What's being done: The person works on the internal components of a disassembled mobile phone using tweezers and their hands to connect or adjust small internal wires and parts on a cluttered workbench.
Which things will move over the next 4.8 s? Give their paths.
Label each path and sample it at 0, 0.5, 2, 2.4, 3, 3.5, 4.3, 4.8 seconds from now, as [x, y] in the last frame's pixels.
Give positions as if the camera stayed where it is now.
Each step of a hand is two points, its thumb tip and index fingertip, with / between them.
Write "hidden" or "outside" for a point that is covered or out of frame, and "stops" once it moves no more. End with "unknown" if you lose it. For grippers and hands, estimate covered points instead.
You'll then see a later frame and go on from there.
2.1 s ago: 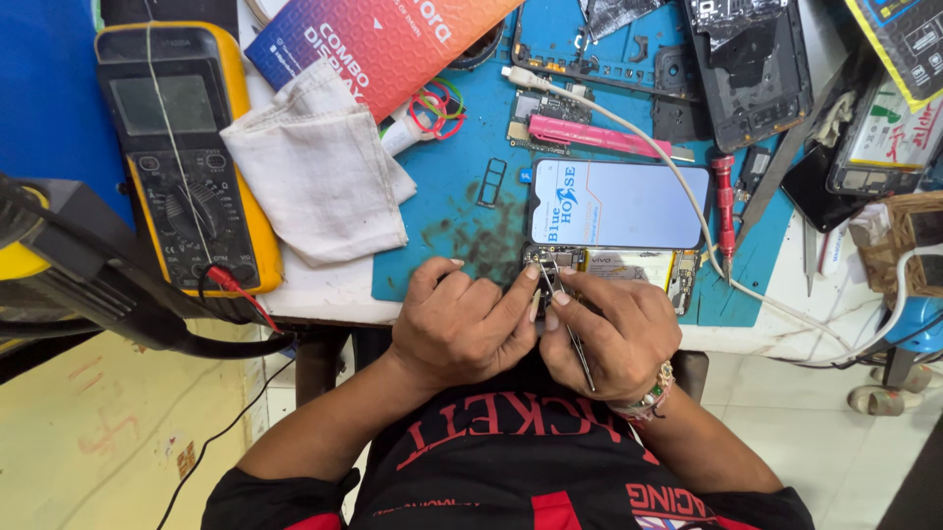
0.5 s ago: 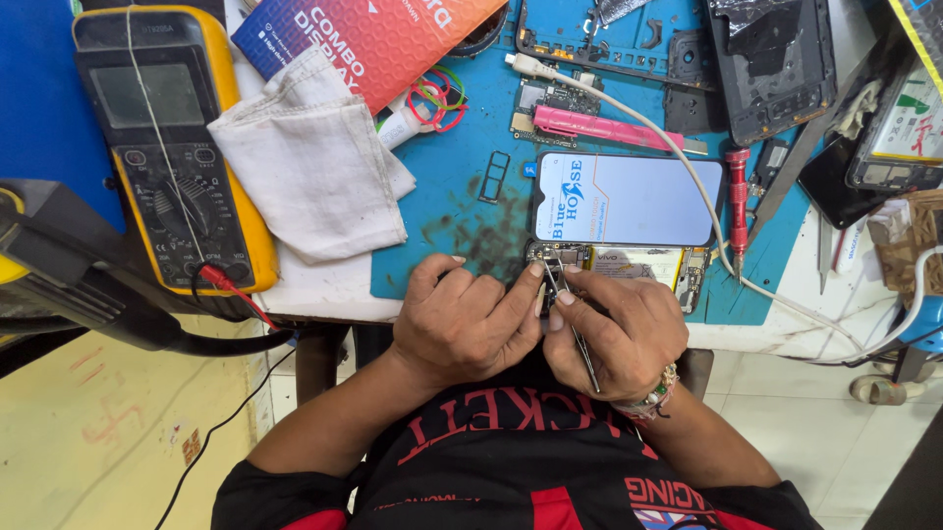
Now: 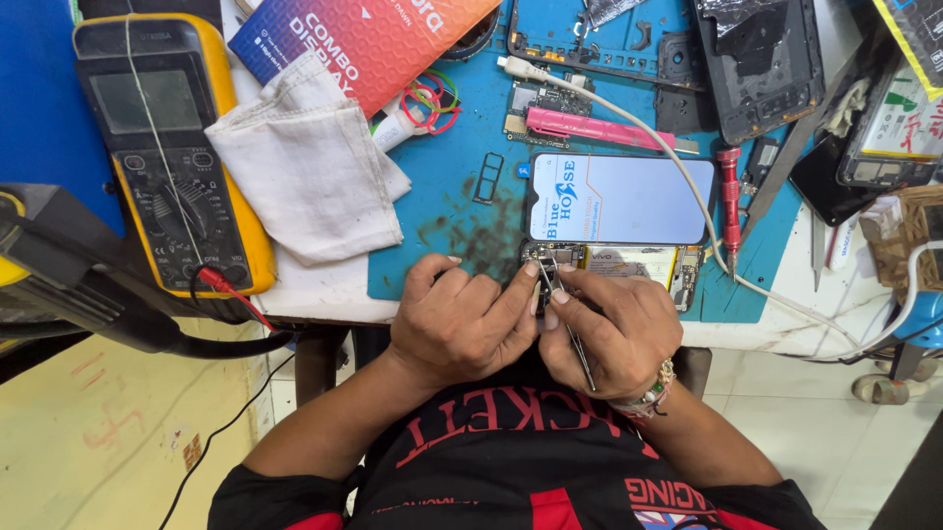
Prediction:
metal tweezers: [567, 325] [576, 333] [591, 321] stops
right hand: [555, 308]/[558, 296] [566, 311]/[571, 307] [578, 302]/[590, 298] [572, 304]/[585, 299] [573, 298]/[585, 296] [563, 295]/[583, 300] [564, 288]/[584, 301] [566, 287]/[583, 298]

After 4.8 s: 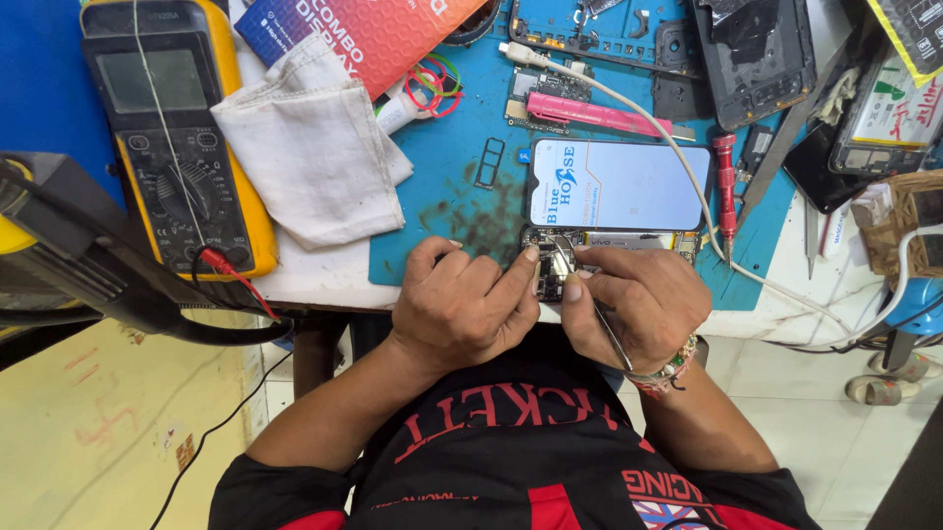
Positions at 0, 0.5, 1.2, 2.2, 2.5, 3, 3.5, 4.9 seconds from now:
left hand: [531, 278]/[530, 248] [532, 277]/[531, 248] [534, 282]/[536, 246] [549, 288]/[549, 247] stops

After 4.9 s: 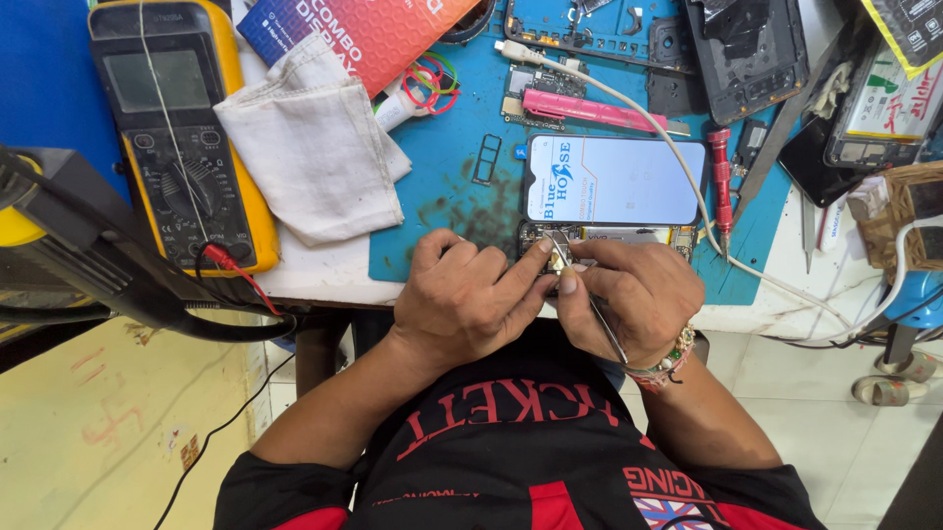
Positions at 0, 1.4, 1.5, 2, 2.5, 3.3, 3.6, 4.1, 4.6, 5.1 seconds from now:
left hand: [547, 279]/[545, 242] [547, 279]/[545, 242] [547, 279]/[545, 242] [547, 278]/[545, 241] [546, 277]/[544, 240] [546, 278]/[543, 241] [545, 277]/[543, 240] [543, 283]/[535, 251] [541, 281]/[518, 271] [580, 318]/[561, 196]

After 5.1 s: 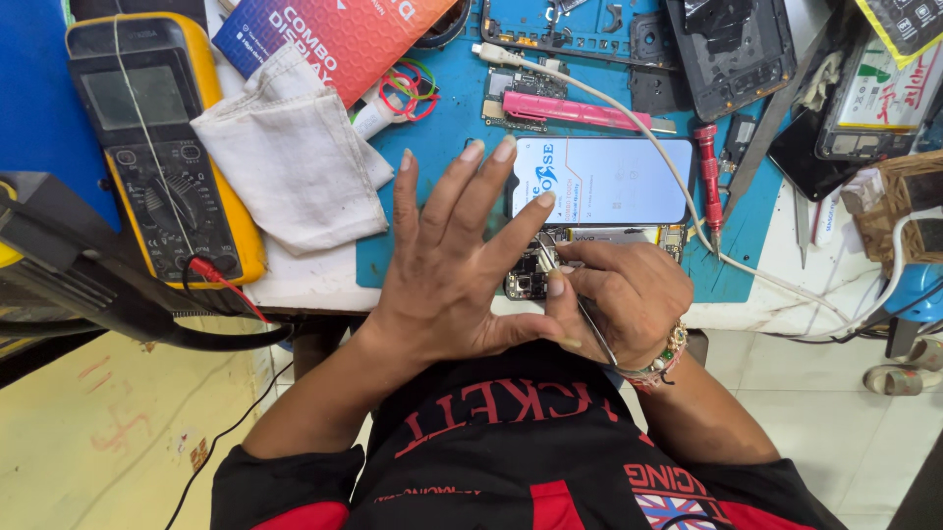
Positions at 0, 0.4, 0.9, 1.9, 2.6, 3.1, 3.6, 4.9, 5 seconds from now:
left hand: [565, 322]/[543, 199] [555, 358]/[533, 198] [540, 346]/[483, 310] [541, 342]/[470, 319] stops

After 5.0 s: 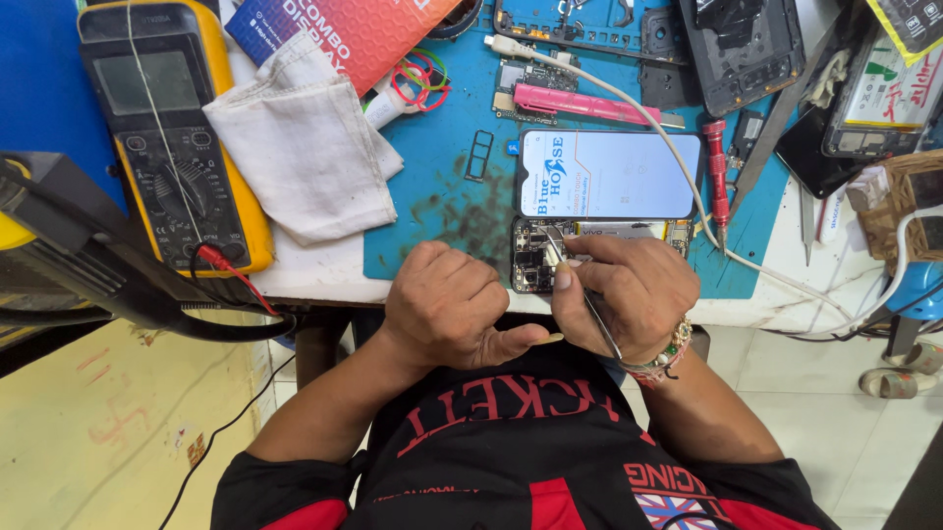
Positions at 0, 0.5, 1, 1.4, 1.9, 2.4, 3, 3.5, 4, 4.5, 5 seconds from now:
left hand: [550, 333]/[476, 315] [549, 333]/[477, 315] [550, 332]/[478, 313] [513, 260]/[523, 232] [531, 263]/[558, 226] [531, 262]/[549, 226] [530, 260]/[543, 232] stops
right hand: [564, 260]/[581, 269] [563, 260]/[580, 270] [552, 267]/[576, 268] [555, 265]/[578, 269] [552, 267]/[576, 269] [547, 270]/[572, 268] [550, 263]/[568, 266] stops

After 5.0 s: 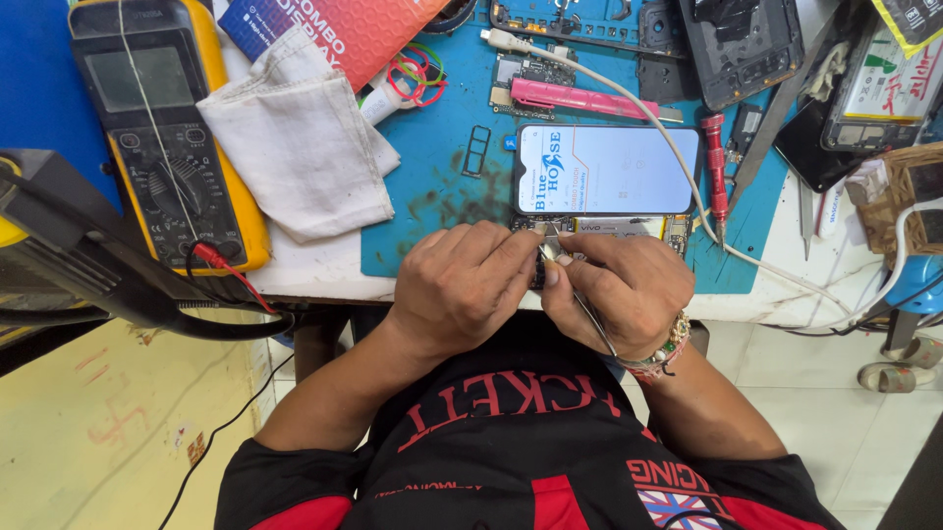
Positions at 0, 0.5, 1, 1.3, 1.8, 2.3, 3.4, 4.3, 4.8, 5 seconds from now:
left hand: [529, 257]/[537, 230] [528, 256]/[537, 228] [531, 255]/[537, 229] [532, 258]/[541, 228] [512, 274]/[507, 265] [517, 276]/[514, 262] unknown

